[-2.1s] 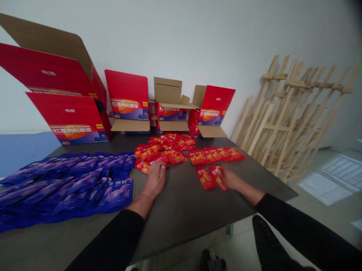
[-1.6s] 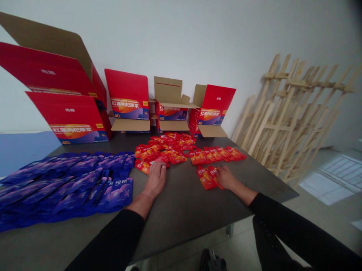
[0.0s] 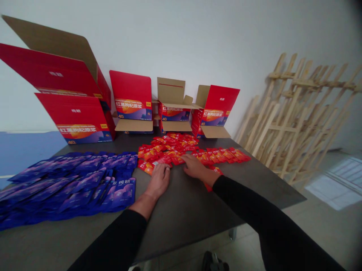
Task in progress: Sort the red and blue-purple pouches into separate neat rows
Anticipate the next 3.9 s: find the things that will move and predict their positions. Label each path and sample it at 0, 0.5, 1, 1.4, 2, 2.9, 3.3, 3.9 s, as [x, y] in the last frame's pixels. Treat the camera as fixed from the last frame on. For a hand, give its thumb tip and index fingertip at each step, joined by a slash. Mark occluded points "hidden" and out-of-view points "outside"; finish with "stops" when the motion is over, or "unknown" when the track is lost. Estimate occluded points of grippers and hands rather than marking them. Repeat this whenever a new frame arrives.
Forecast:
red pouch: [177, 158] [177, 158] [215, 175] [230, 176] [231, 176] [227, 174] [226, 173] [225, 176]
right hand: [185, 169]/[179, 158] [181, 163]/[174, 160] [218, 181]/[208, 175] [238, 182]/[226, 178] [240, 184]/[229, 171] [228, 191]/[219, 179] [224, 189]/[216, 179] [209, 167]/[200, 162]

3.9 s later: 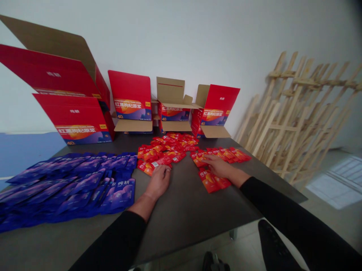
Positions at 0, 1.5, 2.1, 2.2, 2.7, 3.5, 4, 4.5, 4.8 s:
red pouch: [162, 162] [162, 162] [160, 163] [159, 162] [167, 163] [209, 153] [244, 172] [239, 172] [236, 172]
left hand: [168, 169]/[171, 171] [169, 170]/[170, 174] [168, 171]/[168, 176] [165, 170]/[167, 173] [167, 165]/[167, 167] [175, 170]/[176, 170] stops
right hand: [209, 167]/[200, 162] [187, 165]/[183, 162] [163, 172]/[158, 166] [165, 171]/[162, 170] [168, 162]/[167, 153] [209, 154]/[210, 153] [246, 170]/[245, 170] unknown

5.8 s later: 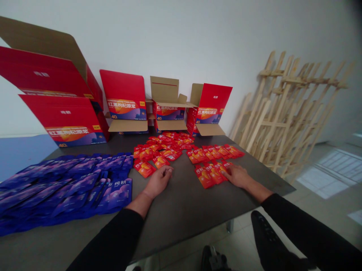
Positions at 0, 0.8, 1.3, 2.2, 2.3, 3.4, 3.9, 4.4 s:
red pouch: [161, 161] [161, 161] [161, 161] [160, 162] [160, 162] [245, 165] [240, 168] [239, 167]
left hand: [172, 170]/[173, 172] [172, 170]/[173, 172] [172, 170]/[173, 173] [172, 174]/[169, 179] [172, 174]/[169, 179] [172, 173]/[170, 177] [172, 173]/[170, 177] [160, 168]/[161, 163]
right hand: [221, 171]/[227, 174] [231, 169]/[229, 164] [230, 166]/[227, 162] [159, 167]/[165, 160] [160, 167]/[165, 160] [246, 165]/[249, 168] [241, 168]/[242, 170] [240, 163]/[240, 159]

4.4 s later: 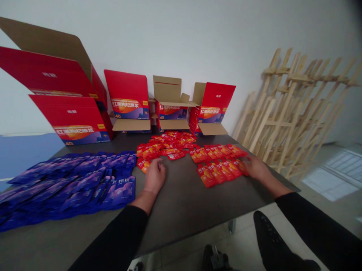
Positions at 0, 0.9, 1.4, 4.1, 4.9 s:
red pouch: [144, 166] [152, 162] [169, 165] hidden [249, 165]
left hand: [162, 166]/[163, 162] [153, 165]/[145, 158] [160, 164]/[153, 157] [178, 168]/[178, 169] [178, 168]/[178, 169]
right hand: [243, 162]/[243, 159] [151, 165]/[153, 165] [163, 169]/[163, 165] unknown

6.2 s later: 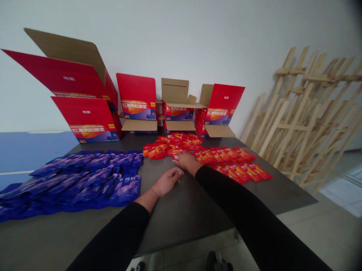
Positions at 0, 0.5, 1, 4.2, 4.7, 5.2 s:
red pouch: hidden [177, 164] [183, 163] hidden [269, 170] [269, 170]
left hand: [184, 172]/[183, 175] [181, 169]/[177, 167] [183, 168]/[179, 167] [183, 170]/[181, 171] [181, 171]/[180, 173] [169, 166]/[167, 173]

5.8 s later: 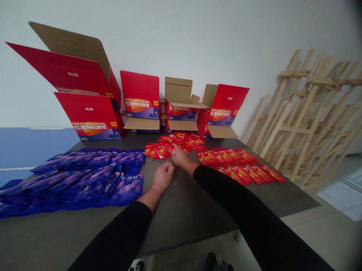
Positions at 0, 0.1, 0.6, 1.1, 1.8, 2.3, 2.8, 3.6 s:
red pouch: [171, 148] [176, 147] [236, 149] [267, 167] hidden hidden [277, 174] [277, 174]
right hand: [173, 153]/[169, 146] [177, 151]/[176, 146] [235, 152]/[234, 148] [271, 169]/[265, 165] unknown

